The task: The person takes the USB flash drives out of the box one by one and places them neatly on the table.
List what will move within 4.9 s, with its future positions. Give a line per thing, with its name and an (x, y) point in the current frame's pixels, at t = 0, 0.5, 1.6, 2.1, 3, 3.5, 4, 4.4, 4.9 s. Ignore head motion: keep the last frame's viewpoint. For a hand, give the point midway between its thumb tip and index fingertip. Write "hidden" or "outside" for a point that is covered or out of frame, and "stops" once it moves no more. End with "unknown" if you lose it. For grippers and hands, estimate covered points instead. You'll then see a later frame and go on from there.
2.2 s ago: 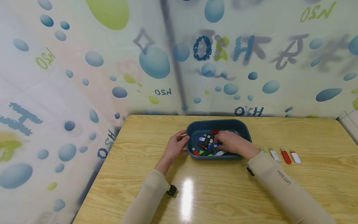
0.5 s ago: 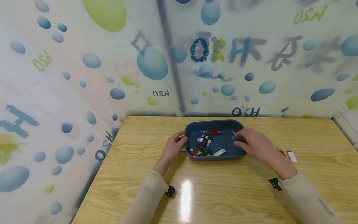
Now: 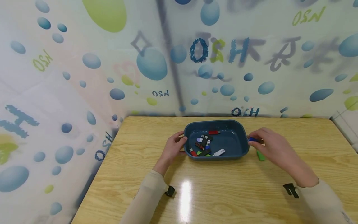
blue USB flash drive: (253, 139) (271, 138) (299, 145) (301, 148) (301, 154) stops
right hand: (246, 142) (264, 141) (294, 147) (298, 150) unknown

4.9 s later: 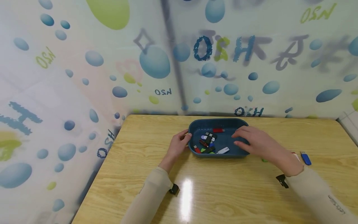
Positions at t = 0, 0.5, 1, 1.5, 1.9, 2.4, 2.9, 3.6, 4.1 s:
white USB flash drive: (223, 151) (223, 151) (221, 151) (221, 151) (221, 150) (226, 145) (234, 141) (260, 135) (277, 136)
right hand: (231, 142) (219, 149) (217, 152) (217, 153) (218, 152) (223, 147) (231, 144) (255, 138) (273, 139)

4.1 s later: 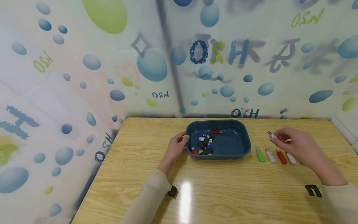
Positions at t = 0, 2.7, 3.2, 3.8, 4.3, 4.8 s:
white USB flash drive: (272, 136) hidden hidden hidden (312, 160) (312, 160)

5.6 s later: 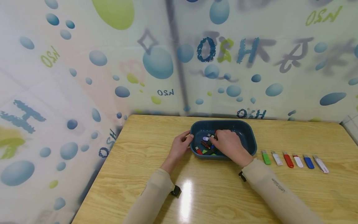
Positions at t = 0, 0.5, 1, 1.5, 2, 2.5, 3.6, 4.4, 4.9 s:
short black USB flash drive: (212, 140) (210, 139) (210, 137) (210, 137) (214, 136) (222, 137) (249, 149) (270, 164) (271, 170)
right hand: (211, 141) (207, 143) (207, 141) (208, 142) (211, 138) (218, 138) (244, 151) (266, 165) (266, 173)

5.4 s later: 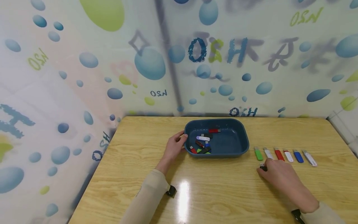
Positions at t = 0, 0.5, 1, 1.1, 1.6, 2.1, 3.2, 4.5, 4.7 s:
long black USB flash drive: (205, 151) (205, 151) (205, 151) (205, 151) (205, 151) (205, 150) (203, 149) (219, 142) (224, 141)
right hand: (261, 173) (260, 168) (233, 153) (227, 151) (205, 148) (200, 151) (200, 154) (215, 144) (220, 144)

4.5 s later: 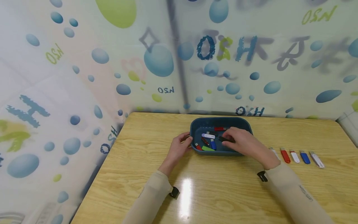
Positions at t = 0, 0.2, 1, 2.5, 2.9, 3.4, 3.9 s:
long black USB flash drive: (225, 139) (230, 139) (259, 142) (280, 167) (280, 168) (281, 171) (281, 173)
right hand: (220, 142) (225, 142) (253, 145) (278, 173) (278, 173) (278, 170) (256, 149)

